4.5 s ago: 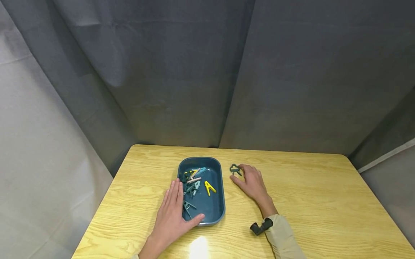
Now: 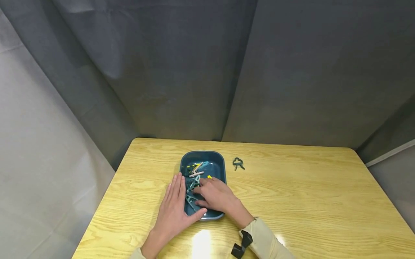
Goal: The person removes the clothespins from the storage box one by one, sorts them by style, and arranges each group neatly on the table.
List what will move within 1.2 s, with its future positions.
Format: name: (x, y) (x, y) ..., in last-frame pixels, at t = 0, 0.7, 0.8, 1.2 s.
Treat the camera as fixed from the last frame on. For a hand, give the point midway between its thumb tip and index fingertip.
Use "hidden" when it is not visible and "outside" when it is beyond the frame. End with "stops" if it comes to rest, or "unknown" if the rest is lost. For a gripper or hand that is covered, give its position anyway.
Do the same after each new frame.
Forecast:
right hand: (200, 196) (205, 195) (205, 195) (202, 187)

